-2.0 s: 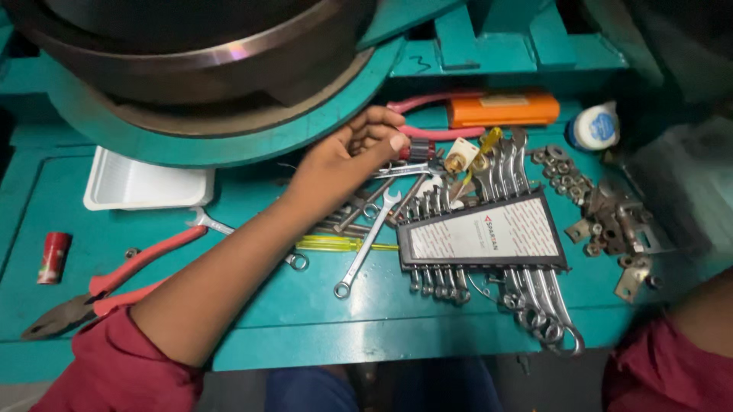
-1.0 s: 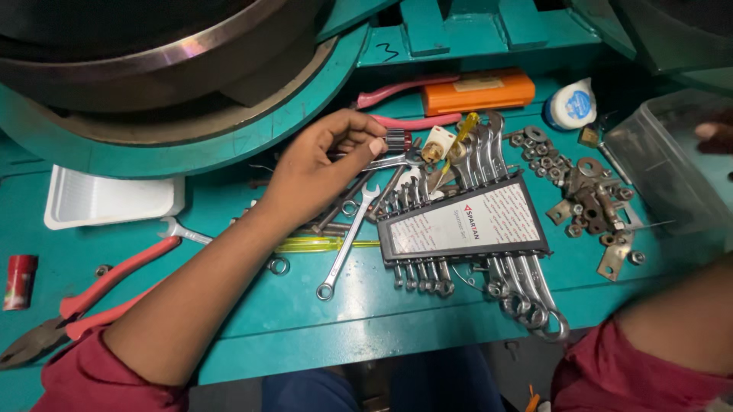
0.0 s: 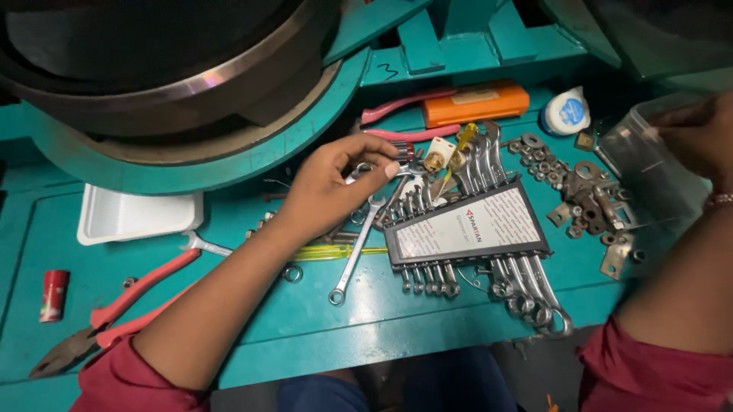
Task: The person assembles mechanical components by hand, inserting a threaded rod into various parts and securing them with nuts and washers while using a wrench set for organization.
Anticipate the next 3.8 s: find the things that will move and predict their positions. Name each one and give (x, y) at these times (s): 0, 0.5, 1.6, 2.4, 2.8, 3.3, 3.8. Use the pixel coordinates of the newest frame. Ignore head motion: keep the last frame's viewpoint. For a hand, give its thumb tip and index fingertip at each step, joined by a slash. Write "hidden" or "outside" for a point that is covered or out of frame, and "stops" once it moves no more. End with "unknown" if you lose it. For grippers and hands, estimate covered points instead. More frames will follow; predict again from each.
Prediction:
wrench set in black holder: (467, 228) (467, 228) (467, 228) (467, 228) (467, 228) (441, 242) (529, 136)
left hand: (393, 173)/(394, 157) (389, 172)/(390, 159) (321, 127)/(358, 131) (353, 157)/(364, 146) (348, 157)/(361, 154) (357, 172)/(363, 167) (360, 167)/(368, 160)
right hand: (659, 130)/(653, 124) (662, 142)/(639, 128) (526, 144)/(514, 126) (445, 167)/(446, 148) (447, 232)/(428, 195) (451, 290)/(376, 200) (489, 198)/(444, 101)

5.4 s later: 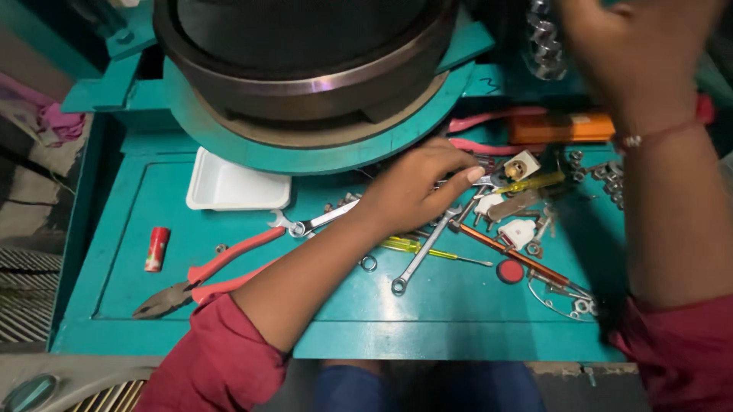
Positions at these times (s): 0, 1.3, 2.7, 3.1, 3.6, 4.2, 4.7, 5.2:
long threaded bolt: hidden hidden hidden (433, 179) (448, 163) (457, 161) (454, 161) (459, 155)
steel hex nut: hidden hidden hidden hidden (481, 160) (495, 149) (487, 154) (483, 150)
left hand: (479, 177)/(477, 171) (467, 186)/(466, 168) (429, 150)/(430, 121) (416, 183)/(420, 166) (431, 169)/(428, 160) (443, 161)/(435, 175) (441, 161)/(433, 168) (448, 162)/(455, 157)

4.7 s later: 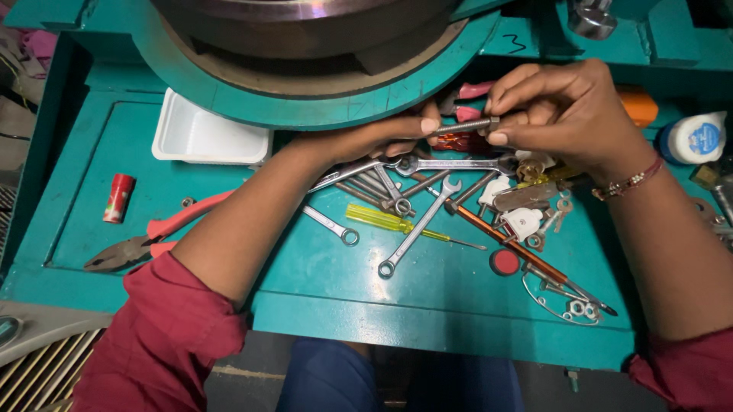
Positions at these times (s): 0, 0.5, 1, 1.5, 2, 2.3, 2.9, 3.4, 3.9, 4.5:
long threaded bolt: (456, 128) (463, 122) (465, 110) (463, 115) (461, 109) (458, 103) (457, 108) (455, 96) (454, 104) (454, 97)
steel hex nut: (494, 124) (490, 119) (488, 106) (487, 111) (485, 102) (480, 92) (478, 100) (477, 86) (471, 96) (474, 87)
left hand: (441, 124)/(432, 134) (449, 128)/(458, 124) (446, 118)/(452, 106) (451, 115)/(453, 110) (448, 110)/(426, 137) (445, 104)/(404, 141) (449, 108)/(425, 129) (441, 100)/(409, 135) stops
right hand: (499, 136)/(499, 112) (498, 132)/(495, 107) (515, 94)/(493, 87) (504, 118)/(489, 97) (508, 120)/(487, 97) (510, 119)/(487, 102) (508, 116)/(484, 95) (510, 121)/(481, 100) (510, 124)/(479, 92) (507, 128)/(476, 104)

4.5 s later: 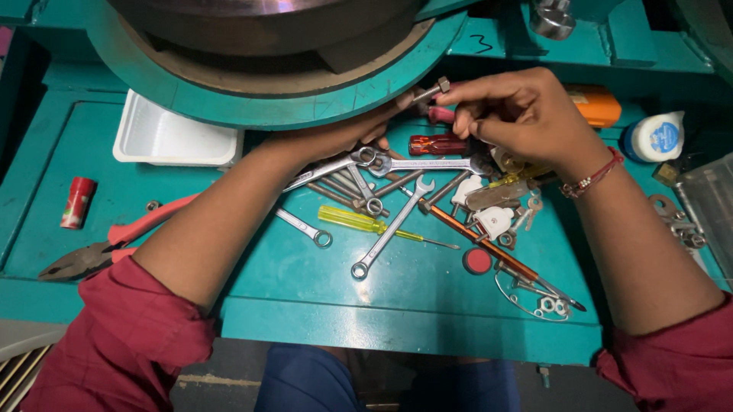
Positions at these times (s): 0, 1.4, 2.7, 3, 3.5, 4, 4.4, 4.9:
long threaded bolt: (424, 95) (430, 107) (427, 104) (432, 119) (433, 121) (429, 108) (429, 109) (433, 118)
steel hex nut: (443, 85) (447, 100) (441, 99) (444, 116) (443, 120) (438, 106) (437, 108) (440, 116)
left hand: (412, 102)/(383, 131) (418, 116)/(402, 119) (418, 117)/(398, 113) (417, 122)/(410, 118) (420, 125)/(409, 116) (417, 116)/(404, 111) (414, 115)/(410, 102) (421, 122)/(423, 115)
right hand: (476, 125)/(445, 102) (476, 121)/(446, 93) (477, 135)/(441, 109) (477, 135)/(442, 105) (479, 138)/(442, 107) (475, 151)/(444, 118) (474, 148)/(444, 120) (473, 148)/(442, 109)

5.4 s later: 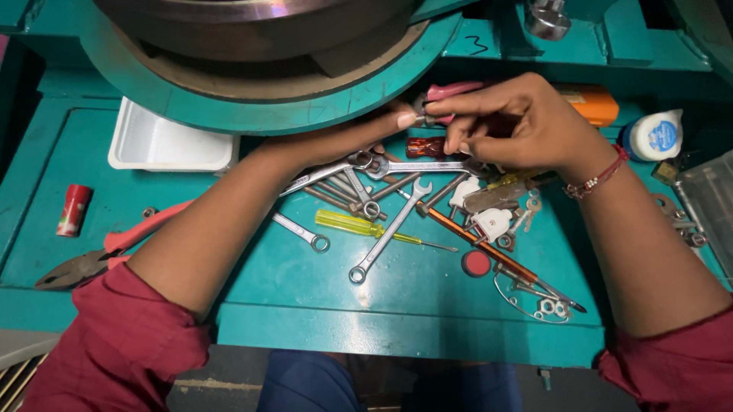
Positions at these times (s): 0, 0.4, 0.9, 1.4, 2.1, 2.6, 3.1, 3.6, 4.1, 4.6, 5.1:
long threaded bolt: (421, 119) (422, 108) (427, 110) (426, 115) (427, 122) (423, 120) (393, 98) (441, 57) (445, 54) (437, 57) (432, 65)
steel hex nut: (429, 118) (427, 107) (429, 110) (429, 114) (429, 122) (420, 120) (397, 90) (440, 52) (444, 50) (440, 53) (436, 59)
left hand: (411, 121)/(406, 113) (409, 116)/(399, 108) (411, 117)/(404, 113) (412, 116)/(407, 108) (415, 126)/(414, 124) (405, 128)/(405, 125) (378, 106)/(378, 102) (428, 64)/(421, 65) (433, 67)/(423, 69) (428, 62)/(419, 66) (427, 69)/(418, 76)
right hand: (470, 150)/(434, 112) (471, 154)/(434, 119) (470, 148)/(432, 107) (468, 143)/(435, 96) (463, 145)/(437, 135) (455, 142)/(427, 113) (429, 109)/(403, 79) (448, 64)/(446, 36) (451, 60)/(445, 40) (447, 47)/(437, 39) (445, 52)/(436, 30)

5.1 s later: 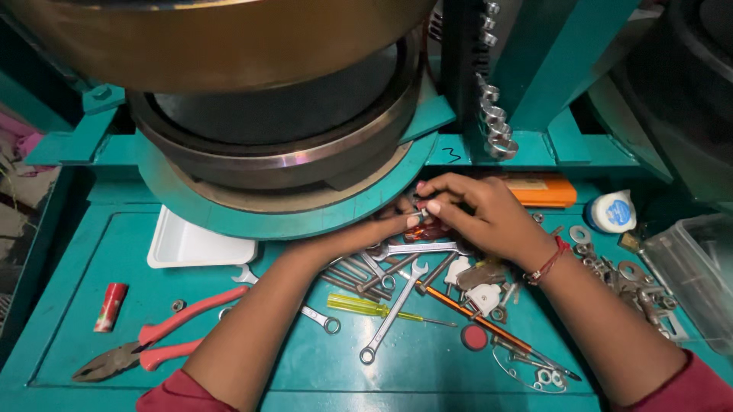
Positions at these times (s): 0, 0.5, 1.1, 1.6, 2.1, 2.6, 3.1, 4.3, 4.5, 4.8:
left hand: (418, 221)/(411, 221) (420, 226)/(410, 219) (424, 231)/(413, 219) (418, 229)/(411, 216) (420, 229)/(414, 214) (419, 231)/(404, 223) (419, 233)/(402, 226) (417, 231)/(401, 225) (416, 230)/(396, 227) (416, 231)/(392, 231)

